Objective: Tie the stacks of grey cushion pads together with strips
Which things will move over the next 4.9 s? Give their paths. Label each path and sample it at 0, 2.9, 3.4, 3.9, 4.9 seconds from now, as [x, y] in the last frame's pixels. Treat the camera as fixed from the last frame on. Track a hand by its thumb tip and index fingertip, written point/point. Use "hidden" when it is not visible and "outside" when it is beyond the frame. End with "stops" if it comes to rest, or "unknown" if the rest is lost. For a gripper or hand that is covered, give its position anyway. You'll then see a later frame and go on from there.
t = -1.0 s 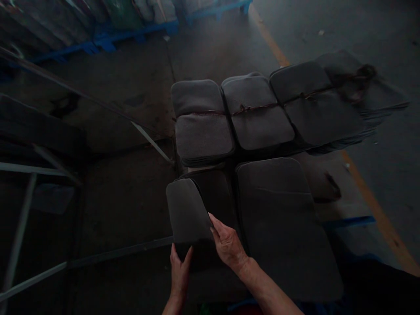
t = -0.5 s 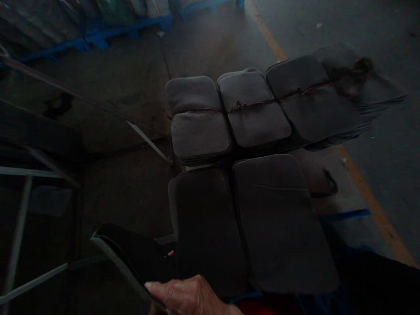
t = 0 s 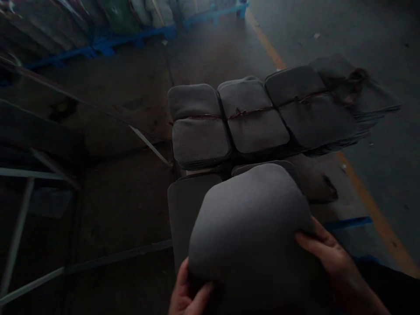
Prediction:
grey cushion pad: [253, 241] [218, 228] [207, 242] stops
left hand: [219, 269]/[208, 243] [189, 303]/[203, 279] unknown
right hand: [293, 231]/[283, 214] [194, 187]/[202, 183] [188, 192]/[189, 182] [226, 194]/[226, 182] [232, 186]/[228, 179]

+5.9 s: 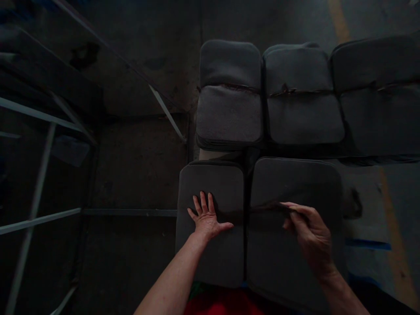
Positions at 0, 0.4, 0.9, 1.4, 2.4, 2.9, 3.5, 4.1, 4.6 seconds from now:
blue-grey fabric strip: hidden hidden hidden hidden [219, 216] [272, 250] [289, 271] [192, 226] [185, 223]
dark brown fabric strip: [269, 207] [275, 227] [274, 224] [275, 221] [275, 223] [273, 223] [272, 221] [278, 214] hidden
left hand: [229, 226]/[209, 195] [229, 225]/[208, 195] [227, 211]/[210, 193] [250, 176]/[249, 173] [214, 215]/[212, 215] [302, 291]/[304, 289] [314, 303]/[318, 297] [176, 223]/[175, 224] [178, 226]/[183, 223]
right hand: [290, 213]/[289, 210] [299, 233]/[296, 232] [292, 224]/[290, 224] [293, 224]/[289, 223] [292, 223]/[291, 223] [291, 224]/[291, 223] [291, 224]/[291, 223] [304, 228]/[313, 221] [193, 226]/[190, 221]

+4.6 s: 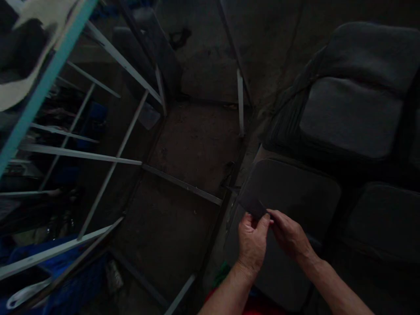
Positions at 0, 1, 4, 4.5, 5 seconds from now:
blue-grey fabric strip: [261, 213] [278, 205] [288, 207] stops
left hand: [266, 214]/[265, 212] [235, 183]/[235, 185] [223, 257]/[241, 251] [222, 256]/[237, 253] unknown
right hand: [270, 220]/[264, 213] [271, 210]/[269, 206] [285, 161]/[281, 161] [286, 155]/[283, 156] [295, 179]/[297, 174]

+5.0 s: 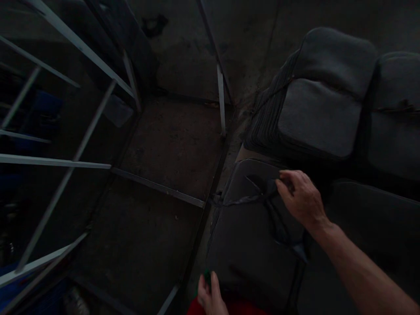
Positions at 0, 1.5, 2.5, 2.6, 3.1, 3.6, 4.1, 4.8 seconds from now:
blue-grey fabric strip: [270, 210] [243, 222] [246, 223] [247, 222] [251, 222] [257, 225] [242, 207] [235, 196]
right hand: [276, 181]/[278, 175] [221, 215]/[216, 219] [222, 208]/[220, 211] [227, 204]/[223, 206] [233, 205]/[233, 205] [244, 209]/[247, 215] [228, 202]/[231, 204] [230, 202]/[232, 206]

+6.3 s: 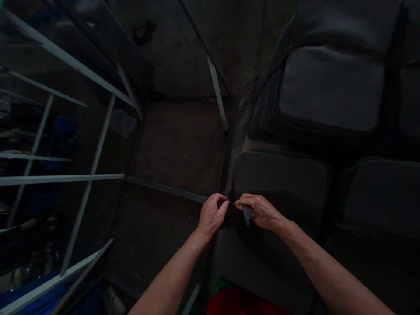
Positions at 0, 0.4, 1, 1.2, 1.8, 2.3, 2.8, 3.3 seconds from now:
blue-grey fabric strip: [244, 212] [236, 212] [240, 211] [243, 208] [245, 206] [237, 206] [245, 207] [245, 207]
left hand: [225, 202]/[225, 202] [235, 207]/[241, 201] [237, 203]/[238, 204] [234, 200]/[238, 198] [232, 199]/[236, 201] [221, 197]/[226, 197] [292, 241]/[306, 231] [365, 264]/[386, 248]
right hand: [239, 207]/[234, 211] [245, 209]/[233, 208] [247, 205]/[239, 203] [247, 202]/[241, 203] [245, 202]/[240, 204] [254, 209]/[252, 212] [414, 256]/[415, 236] outside

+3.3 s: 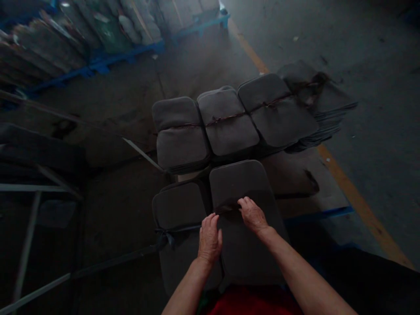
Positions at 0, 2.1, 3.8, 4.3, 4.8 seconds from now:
dark brown fabric strip: [228, 208] hidden [296, 189] [294, 188] [300, 189]
right hand: [242, 206]/[239, 206] [243, 188]/[248, 176] [293, 188]/[293, 191] unknown

